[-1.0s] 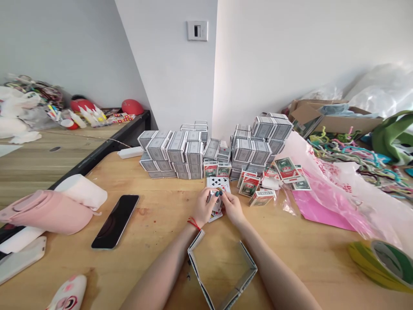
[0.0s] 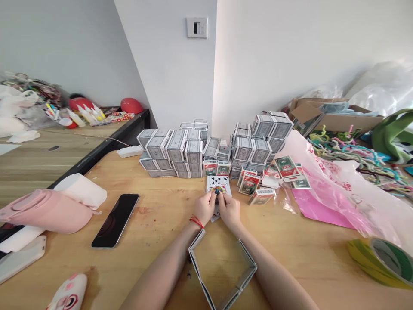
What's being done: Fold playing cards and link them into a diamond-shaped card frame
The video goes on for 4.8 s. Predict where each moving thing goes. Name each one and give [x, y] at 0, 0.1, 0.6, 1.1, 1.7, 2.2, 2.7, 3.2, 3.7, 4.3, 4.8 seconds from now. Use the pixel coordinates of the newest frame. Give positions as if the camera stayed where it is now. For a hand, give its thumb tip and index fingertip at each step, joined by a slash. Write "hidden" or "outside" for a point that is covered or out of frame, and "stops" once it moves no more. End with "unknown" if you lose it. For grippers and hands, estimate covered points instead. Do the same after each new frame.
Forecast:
ace of spades playing card: [217, 203] [217, 204] [217, 202] [217, 201] [216, 201] [215, 202] [218, 202] [220, 201] [221, 189] [217, 191] [214, 194]
left hand: [215, 193]/[217, 198] [216, 193]/[218, 198] [216, 192]/[219, 191] [215, 192]/[218, 193] [214, 192]/[214, 200] [211, 189]/[214, 198] [215, 192]/[216, 202] [215, 194]/[216, 202] [219, 194]/[217, 196] [214, 190]/[214, 189] [208, 188]/[210, 187]
right hand: [220, 193]/[219, 204] [220, 193]/[218, 203] [223, 191]/[216, 196] [221, 190]/[218, 202] [218, 195]/[218, 209] [218, 195]/[219, 209] [219, 192]/[217, 200] [224, 188]/[223, 200] [228, 187]/[226, 191] [223, 191]/[219, 192] [221, 192]/[221, 191]

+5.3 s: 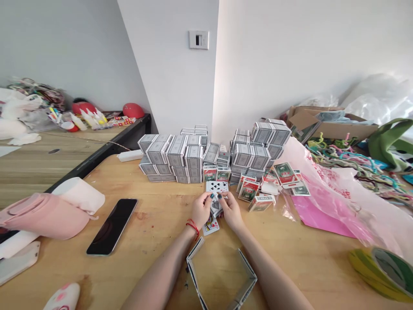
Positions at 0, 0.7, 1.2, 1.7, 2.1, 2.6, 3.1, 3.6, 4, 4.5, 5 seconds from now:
left hand: [212, 197]/[216, 195] [210, 195]/[214, 195] [210, 198]/[213, 195] [212, 198]/[214, 195] [209, 198]/[212, 197] [207, 200]/[211, 200] [206, 200]/[210, 203] [208, 201]/[214, 204] [208, 196]/[212, 200] [212, 196]/[216, 200] [214, 197]/[216, 200]
right hand: [220, 197]/[220, 198] [221, 198]/[220, 198] [220, 199]/[219, 196] [220, 199]/[219, 195] [220, 199]/[219, 197] [220, 200]/[218, 198] [220, 201]/[217, 199] [218, 202]/[213, 208] stops

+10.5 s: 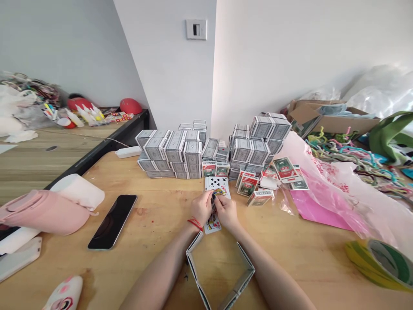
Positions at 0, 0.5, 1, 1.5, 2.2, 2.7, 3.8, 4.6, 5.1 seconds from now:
ace of spades playing card: [213, 201] [215, 189] [216, 192] [214, 194] [215, 196] [216, 197] [213, 195] [207, 188] [214, 212]
left hand: [210, 195]/[214, 192] [210, 192]/[210, 185] [209, 193]/[213, 185] [208, 191]/[210, 185] [210, 192]/[213, 186] [211, 193]/[214, 189] [208, 193]/[209, 188] [205, 193]/[204, 192] [213, 198]/[215, 196]
right hand: [216, 197]/[216, 208] [217, 195]/[216, 197] [219, 195]/[219, 199] [217, 195]/[213, 195] [219, 192]/[216, 194] [217, 193]/[212, 193] [220, 191]/[216, 198] [228, 191]/[223, 194] [229, 190]/[221, 190]

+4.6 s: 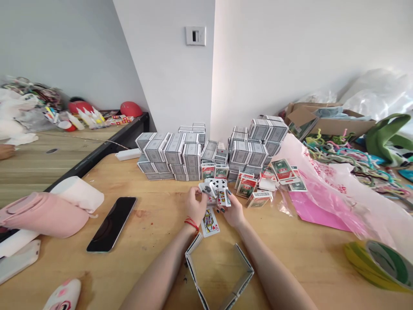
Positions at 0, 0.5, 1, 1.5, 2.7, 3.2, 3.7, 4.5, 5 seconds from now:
ace of spades playing card: [206, 189] [213, 213] [214, 222] [214, 222] [210, 201] [212, 200] [209, 190] [211, 190] [214, 194]
left hand: [204, 195]/[203, 194] [212, 199]/[214, 198] [216, 201]/[218, 199] [214, 200]/[211, 208] [212, 195]/[213, 202] [214, 196]/[213, 194] [206, 192]/[204, 184] [208, 194]/[206, 190] [216, 203]/[212, 203]

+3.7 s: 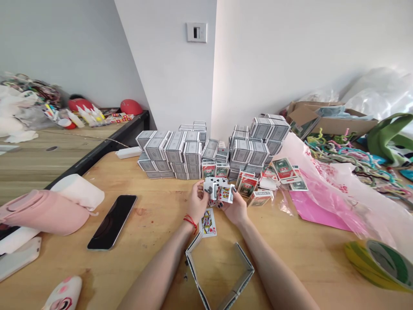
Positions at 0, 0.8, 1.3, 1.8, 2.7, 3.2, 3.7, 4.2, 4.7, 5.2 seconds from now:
ace of spades playing card: [210, 189] [211, 189] [214, 193] [214, 195] stops
left hand: [206, 191]/[204, 183] [209, 193]/[206, 189] [217, 202]/[213, 202] [214, 206]/[212, 205] [212, 206]/[210, 207] [211, 205]/[210, 207] [212, 206]/[210, 208] [212, 206]/[211, 209] [210, 204]/[210, 208] [214, 207]/[213, 209]
right hand: [232, 190]/[224, 190] [228, 190]/[223, 189] [223, 192]/[219, 190] [222, 192]/[219, 192] [220, 192]/[217, 193] [218, 192]/[216, 194] [217, 194]/[215, 194] [217, 194]/[221, 194] stops

